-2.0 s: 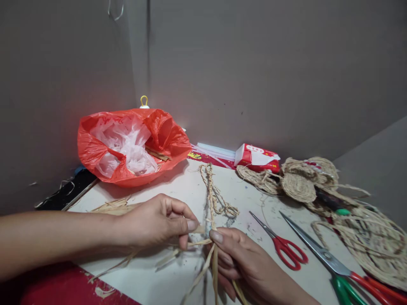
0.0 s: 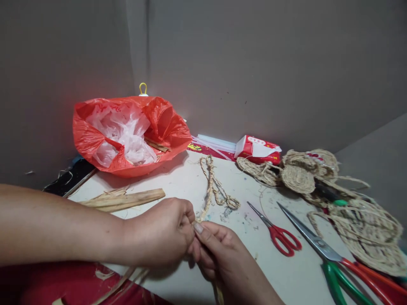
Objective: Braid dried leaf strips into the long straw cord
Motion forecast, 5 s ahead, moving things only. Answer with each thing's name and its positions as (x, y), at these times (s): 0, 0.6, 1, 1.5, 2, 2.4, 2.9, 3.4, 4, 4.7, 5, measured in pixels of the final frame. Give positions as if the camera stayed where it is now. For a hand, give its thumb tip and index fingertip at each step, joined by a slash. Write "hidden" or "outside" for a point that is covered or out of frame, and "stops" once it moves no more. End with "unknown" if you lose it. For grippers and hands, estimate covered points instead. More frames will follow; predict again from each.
braided straw cord: (209, 191) (203, 191) (201, 189) (201, 191) (202, 190) (200, 191) (201, 191) (191, 188) (186, 191) (195, 192) (194, 192)
narrow dried leaf strip: (130, 274) (130, 260) (130, 253) (133, 252) (136, 260) (123, 271) (126, 273) (99, 279) (92, 281) (77, 288) (69, 293)
left hand: (194, 232)/(198, 239) (188, 241)/(187, 243) (193, 231)/(192, 242) (192, 225)/(184, 239) (196, 233)/(183, 241) (198, 235)/(189, 248) (200, 237)/(188, 246) (193, 229)/(184, 240) (187, 237)/(175, 242) (192, 241)/(191, 255) (186, 249)/(192, 246)
right hand: (193, 220)/(196, 251) (188, 227)/(197, 250) (190, 227)/(194, 250) (194, 234)/(191, 251) (197, 237)/(208, 261) (186, 238)/(190, 267) (187, 256)/(185, 262) unknown

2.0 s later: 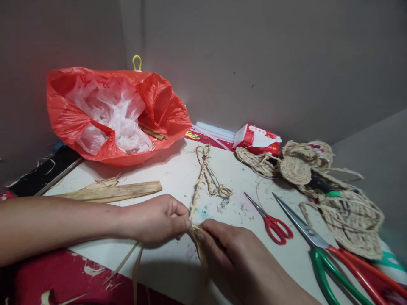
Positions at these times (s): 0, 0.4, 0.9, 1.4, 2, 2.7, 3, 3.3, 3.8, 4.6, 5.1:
braided straw cord: (200, 181) (199, 183) (199, 182) (189, 180) (183, 183) (194, 184) (193, 184) (193, 187) (193, 185) (195, 188) (196, 190)
narrow dried leaf strip: (127, 257) (113, 271) (117, 271) (86, 279) (78, 281) (57, 294) (49, 299) (56, 295) (74, 283) (82, 276) (83, 278)
left hand: (192, 227)/(179, 235) (195, 229)/(185, 242) (197, 231)/(183, 240) (191, 225)/(180, 235) (184, 234)/(171, 238) (189, 237)/(187, 250) (182, 245)/(188, 240) (183, 255)/(192, 245) (183, 224)/(178, 238) (191, 231)/(174, 237) (192, 232)/(178, 239)
right hand: (194, 230)/(203, 253) (182, 233)/(185, 261) (183, 248)/(179, 253) unknown

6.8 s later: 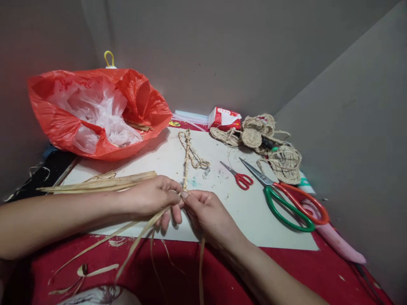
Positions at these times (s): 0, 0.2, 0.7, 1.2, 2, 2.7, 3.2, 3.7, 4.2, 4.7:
narrow dried leaf strip: (105, 240) (98, 252) (108, 241) (110, 241) (105, 240) (99, 235) (100, 234) (92, 236) (80, 255) (97, 241)
left hand: (188, 199)/(187, 209) (190, 204)/(188, 209) (183, 187)/(186, 183) (182, 194)/(183, 209) (192, 198)/(181, 209) (194, 199)/(186, 207) (194, 199)/(185, 211) (185, 201)/(183, 214) (193, 218)/(191, 215) (182, 194)/(179, 205)
right hand: (180, 191)/(186, 211) (180, 191)/(189, 212) (182, 193)/(183, 203) (181, 200)/(183, 212) (181, 206)/(182, 221) (179, 255)/(187, 263) (180, 195)/(184, 216) (180, 192)/(185, 211) (177, 197)/(181, 215) (181, 196)/(181, 211)

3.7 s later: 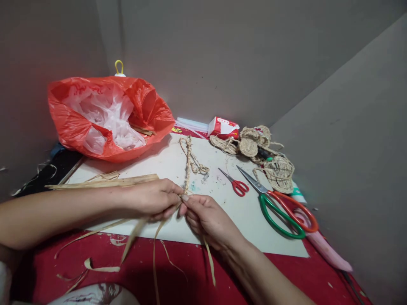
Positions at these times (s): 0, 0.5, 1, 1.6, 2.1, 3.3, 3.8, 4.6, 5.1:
braided straw cord: (188, 168) (186, 168) (186, 167) (187, 169) (187, 170) (190, 167) (191, 167) (197, 172) (196, 175)
narrow dried leaf strip: (99, 230) (88, 247) (104, 236) (106, 235) (101, 238) (105, 236) (92, 243) hidden hidden
left hand: (186, 202)/(184, 215) (193, 219)/(192, 217) (184, 196)/(181, 206) (187, 202)/(180, 211) (188, 203)/(183, 216) (191, 206)/(191, 217) (192, 205)/(187, 213) (193, 204)/(184, 217) (194, 211)/(182, 217)
right hand: (182, 194)/(186, 213) (180, 198)/(182, 215) (183, 198)/(182, 212) (186, 207)/(184, 218) (183, 209)/(184, 226) (184, 196)/(196, 218) (183, 194)/(187, 212) (183, 207)/(185, 216) (186, 213)/(189, 225)

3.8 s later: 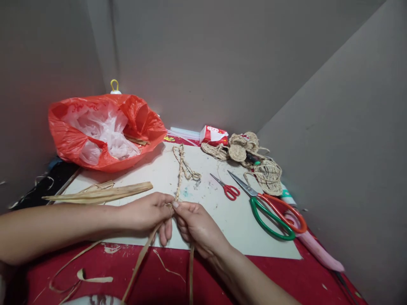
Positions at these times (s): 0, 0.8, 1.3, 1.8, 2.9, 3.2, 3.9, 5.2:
braided straw cord: (180, 175) (185, 179) (185, 181) (182, 182) (183, 184) (187, 189) (177, 184) (176, 184)
left hand: (182, 210)/(178, 219) (182, 209)/(174, 222) (183, 215)/(174, 222) (182, 215)/(176, 224) (187, 216)/(177, 223) (184, 218)/(179, 225) (168, 217)/(163, 225) (178, 213)/(172, 225)
right hand: (173, 200)/(178, 217) (173, 212)/(175, 221) (178, 219)/(181, 230) (184, 215)/(186, 228) (174, 209)/(180, 225) (174, 210)/(183, 230) (170, 211)/(174, 226) (175, 217)/(177, 230)

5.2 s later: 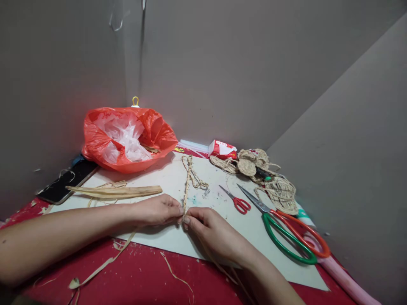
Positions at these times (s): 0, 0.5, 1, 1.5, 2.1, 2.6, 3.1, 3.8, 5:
braided straw cord: (187, 186) (185, 185) (183, 186) (184, 184) (186, 184) (183, 186) (184, 186) (198, 182) (202, 182)
left hand: (188, 213)/(181, 225) (184, 215)/(178, 223) (191, 215)/(182, 219) (187, 219)/(184, 223) (182, 211)/(176, 220) (177, 248)/(176, 250) (186, 211)/(183, 220) (152, 146)/(148, 152) (162, 176)/(158, 176)
right hand: (185, 217)/(186, 231) (185, 217)/(187, 233) (170, 251)/(183, 274) (179, 210)/(184, 230) (181, 207)/(193, 227) (177, 212)/(185, 228) (183, 213)/(187, 226) (199, 209)/(206, 218) (202, 207)/(206, 215)

